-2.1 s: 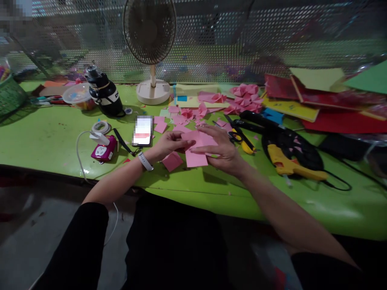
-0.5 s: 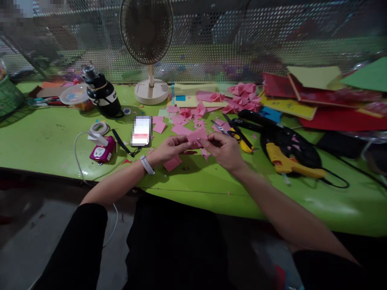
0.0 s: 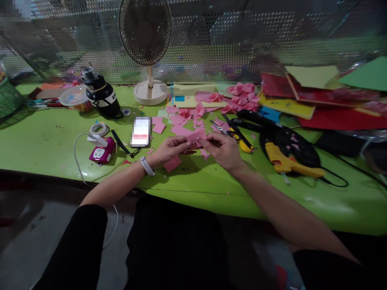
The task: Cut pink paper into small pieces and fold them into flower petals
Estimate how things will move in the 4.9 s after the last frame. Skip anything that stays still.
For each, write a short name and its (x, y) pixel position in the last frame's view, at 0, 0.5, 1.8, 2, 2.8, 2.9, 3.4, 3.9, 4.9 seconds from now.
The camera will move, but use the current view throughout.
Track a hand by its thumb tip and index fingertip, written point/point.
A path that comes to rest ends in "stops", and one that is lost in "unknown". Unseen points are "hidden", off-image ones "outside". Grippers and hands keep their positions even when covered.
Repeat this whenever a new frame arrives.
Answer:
black-handled scissors: (224, 130) (224, 130) (224, 130) (224, 130) (224, 130) (224, 130) (226, 132) (226, 129) (200, 144)
pink paper square: (197, 138) (197, 138) (204, 151) (199, 144) (195, 139) (195, 139) (181, 125) (176, 122) (173, 118)
left hand: (194, 144)/(197, 144) (194, 143)/(197, 145) (198, 152)/(195, 156) (196, 145)/(193, 150) (191, 139)/(192, 142) (191, 138)/(192, 141) (179, 126)/(178, 128) (173, 123)/(174, 124) (168, 120)/(170, 122)
right hand: (197, 143)/(202, 147) (197, 142)/(200, 146) (197, 147)/(200, 151) (200, 142)/(203, 148) (194, 141)/(197, 150) (192, 144)/(195, 151) (226, 139)/(232, 138) (223, 136)/(226, 134) (205, 145)/(199, 151)

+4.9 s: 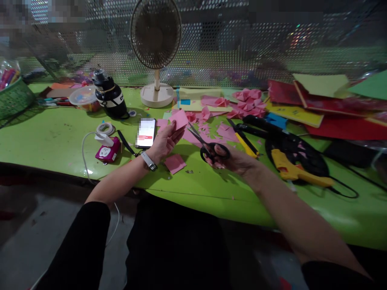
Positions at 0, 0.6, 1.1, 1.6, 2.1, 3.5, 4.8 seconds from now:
black-handled scissors: (207, 147) (214, 141) (214, 141) (214, 140) (216, 142) (239, 139) (239, 137)
pink paper square: (180, 120) (188, 123) (187, 123) (189, 123) (190, 124) (179, 162) (178, 165)
pink paper square: (175, 164) (175, 164) (175, 164) (175, 164) (175, 164) (175, 164) (200, 140)
left hand: (175, 122)/(176, 124) (185, 129)/(186, 131) (184, 130)/(185, 131) (186, 130)/(187, 133) (189, 131)/(188, 134) (171, 166)/(165, 165) (194, 135)/(192, 145)
right hand: (211, 148)/(204, 154) (222, 141)/(211, 148) (221, 139)/(212, 151) (222, 139)/(213, 151) (221, 139)/(214, 151) (236, 143)/(243, 141) (204, 148)/(196, 149)

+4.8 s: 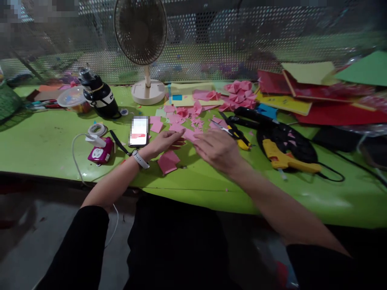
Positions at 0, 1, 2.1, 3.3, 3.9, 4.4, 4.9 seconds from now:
pink paper square: (190, 135) (190, 138) (190, 138) (188, 140) (185, 140) (192, 148) (186, 134)
left hand: (185, 131)/(184, 141) (192, 145)/(193, 146) (192, 143)/(192, 149) (194, 151)/(191, 153) (193, 151)/(190, 153) (189, 143)/(187, 146) (184, 133)/(177, 137)
right hand: (195, 143)/(188, 145) (195, 140)/(198, 139) (196, 138)/(201, 136) (188, 147)/(199, 153) (190, 146)/(198, 151) (196, 152)/(204, 157) (226, 139)/(233, 136)

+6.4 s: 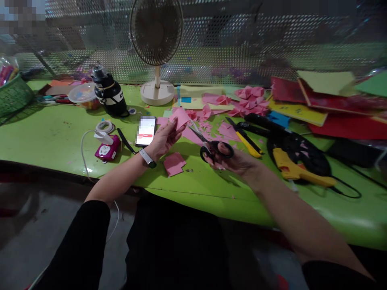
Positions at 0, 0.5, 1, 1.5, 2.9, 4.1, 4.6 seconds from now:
black-handled scissors: (208, 145) (213, 141) (212, 142) (212, 141) (214, 139) (220, 136) (242, 129)
pink paper square: (181, 118) (189, 122) (188, 122) (189, 122) (188, 123) (194, 129) (177, 161)
left hand: (175, 121)/(178, 120) (184, 127)/(183, 130) (184, 127)/(181, 131) (184, 128)/(180, 130) (186, 128)/(181, 133) (191, 133)/(184, 137) (169, 168)/(167, 162)
right hand: (216, 146)/(207, 151) (223, 141)/(211, 147) (221, 143)/(210, 147) (221, 141)/(210, 147) (222, 139)/(213, 149) (227, 135)/(216, 147) (246, 135)/(252, 134)

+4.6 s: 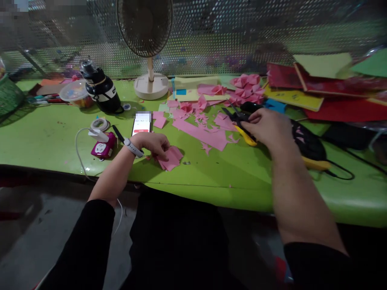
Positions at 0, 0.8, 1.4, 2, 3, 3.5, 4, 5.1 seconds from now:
black-handled scissors: (237, 118) (240, 118) (235, 120) (228, 125) stops
pink paper square: (173, 155) (175, 150) (174, 143) (174, 142) (162, 136) stops
pink paper piece: hidden hidden hidden hidden (182, 128) (193, 135) stops
left hand: (165, 162)/(163, 156) (169, 157)/(172, 143) (168, 148)/(170, 137) (172, 144)/(169, 136) (181, 130)/(177, 132) (192, 135)/(186, 138) (193, 135)/(192, 137) (197, 140)/(200, 141)
right hand: (241, 124)/(247, 123) (241, 124)/(252, 124) (231, 126)/(238, 124) (229, 124)/(233, 126) (221, 123)/(220, 122) (200, 143)/(191, 143) (199, 143)/(193, 143) (197, 138)/(200, 137)

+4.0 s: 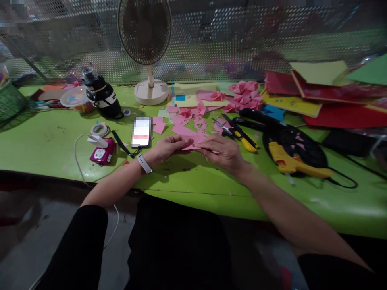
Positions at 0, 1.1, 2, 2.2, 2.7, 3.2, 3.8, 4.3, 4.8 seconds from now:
pink paper piece: (193, 143) (194, 143) (194, 141) (195, 142) (194, 145) (192, 148) (193, 146) (196, 156) (192, 165)
left hand: (192, 141)/(191, 143) (196, 147)/(199, 148) (196, 146)/(199, 145) (196, 147)/(199, 147) (198, 153)/(198, 152) (198, 153)/(195, 154) (195, 152)/(192, 153) (198, 159)/(189, 163) (198, 162)/(185, 167)
right hand: (198, 149)/(192, 149) (196, 144)/(199, 143) (196, 143)/(204, 140) (201, 138)/(203, 143) (197, 142)/(202, 148) (193, 149)/(200, 154) (197, 151)/(203, 155) (225, 125)/(224, 125) (217, 125)/(219, 125)

